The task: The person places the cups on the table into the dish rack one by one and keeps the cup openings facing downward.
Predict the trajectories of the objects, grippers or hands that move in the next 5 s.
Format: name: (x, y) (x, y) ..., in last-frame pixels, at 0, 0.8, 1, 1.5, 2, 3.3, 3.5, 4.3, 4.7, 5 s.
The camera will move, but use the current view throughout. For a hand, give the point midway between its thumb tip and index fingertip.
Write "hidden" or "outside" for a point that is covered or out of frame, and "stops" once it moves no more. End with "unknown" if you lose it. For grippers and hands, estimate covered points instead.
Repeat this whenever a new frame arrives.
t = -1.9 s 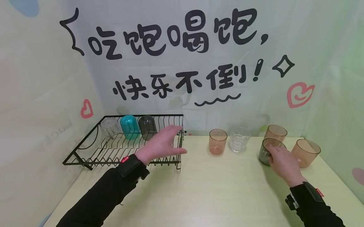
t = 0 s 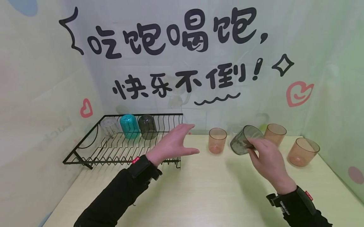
smoky gray glass tumbler: (246, 140) (237, 134) (236, 132) (233, 128) (232, 125) (223, 129) (221, 129) (220, 130) stops
left hand: (194, 137) (195, 135) (196, 134) (197, 131) (196, 129) (205, 130) stops
right hand: (243, 145) (237, 141) (235, 140) (233, 137) (235, 133) (228, 134) (227, 134) (225, 134) stops

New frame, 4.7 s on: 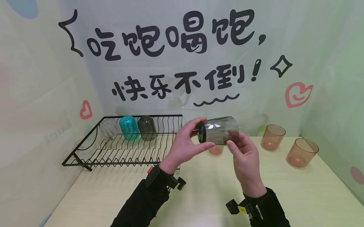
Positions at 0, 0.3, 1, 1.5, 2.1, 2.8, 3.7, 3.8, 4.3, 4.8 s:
smoky gray glass tumbler: (218, 131) (217, 131) (215, 130) (209, 129) (200, 126) (190, 124) (177, 121) (176, 121) (170, 121) (166, 119)
left hand: (207, 130) (206, 131) (204, 130) (198, 129) (189, 126) (180, 123) (169, 121) (168, 120) (162, 119) (159, 117)
right hand: (224, 135) (223, 136) (224, 136) (229, 138) (235, 137) (241, 138) (247, 141) (247, 141) (250, 143) (253, 143)

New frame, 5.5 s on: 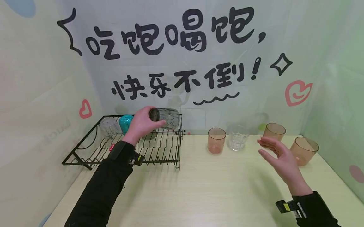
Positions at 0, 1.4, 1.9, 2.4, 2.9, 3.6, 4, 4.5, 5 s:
smoky gray glass tumbler: (165, 119) (167, 123) (166, 125) stops
left hand: (160, 115) (162, 118) (163, 123) (165, 124) (167, 123) (168, 120) (169, 117) (169, 117) (171, 119)
right hand: (254, 144) (256, 147) (256, 149) (253, 151) (254, 152) (257, 149) (259, 148) (261, 148) (262, 149)

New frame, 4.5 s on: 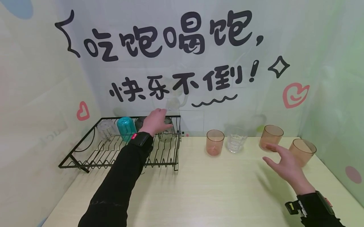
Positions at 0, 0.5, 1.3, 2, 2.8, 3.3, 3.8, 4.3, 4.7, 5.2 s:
tall translucent pink cup: (302, 153) (302, 153) (302, 153) (302, 153) (302, 153) (302, 153) (302, 153) (302, 153) (296, 153) (295, 154)
left hand: (168, 119) (169, 121) (174, 123) (180, 128) (182, 132) (183, 137) (184, 139) (186, 142) (188, 144) (188, 146)
right hand: (259, 150) (260, 151) (265, 150) (275, 148) (282, 147) (284, 148) (285, 148) (286, 148) stops

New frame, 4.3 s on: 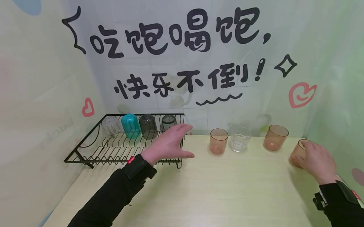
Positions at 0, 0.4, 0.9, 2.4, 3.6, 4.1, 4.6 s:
tall translucent pink cup: (301, 154) (302, 153) (301, 154) (285, 145) (272, 139) (264, 135) (255, 132)
left hand: (190, 140) (192, 142) (192, 144) (196, 143) (198, 139) (198, 137) (200, 135)
right hand: (292, 149) (292, 150) (293, 151) (280, 146) (270, 142) (261, 140) (254, 137)

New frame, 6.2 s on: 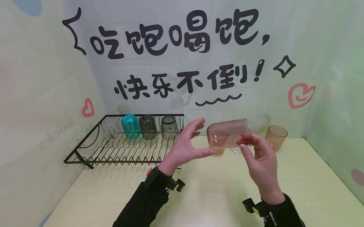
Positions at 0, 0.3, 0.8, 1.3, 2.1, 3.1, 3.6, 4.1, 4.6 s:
tall translucent pink cup: (229, 134) (225, 134) (222, 135) (222, 136) (220, 136) (214, 134) (210, 132) (207, 132) (201, 133)
left hand: (206, 134) (208, 135) (209, 135) (210, 135) (208, 134) (202, 132) (199, 130) (196, 131) (191, 131)

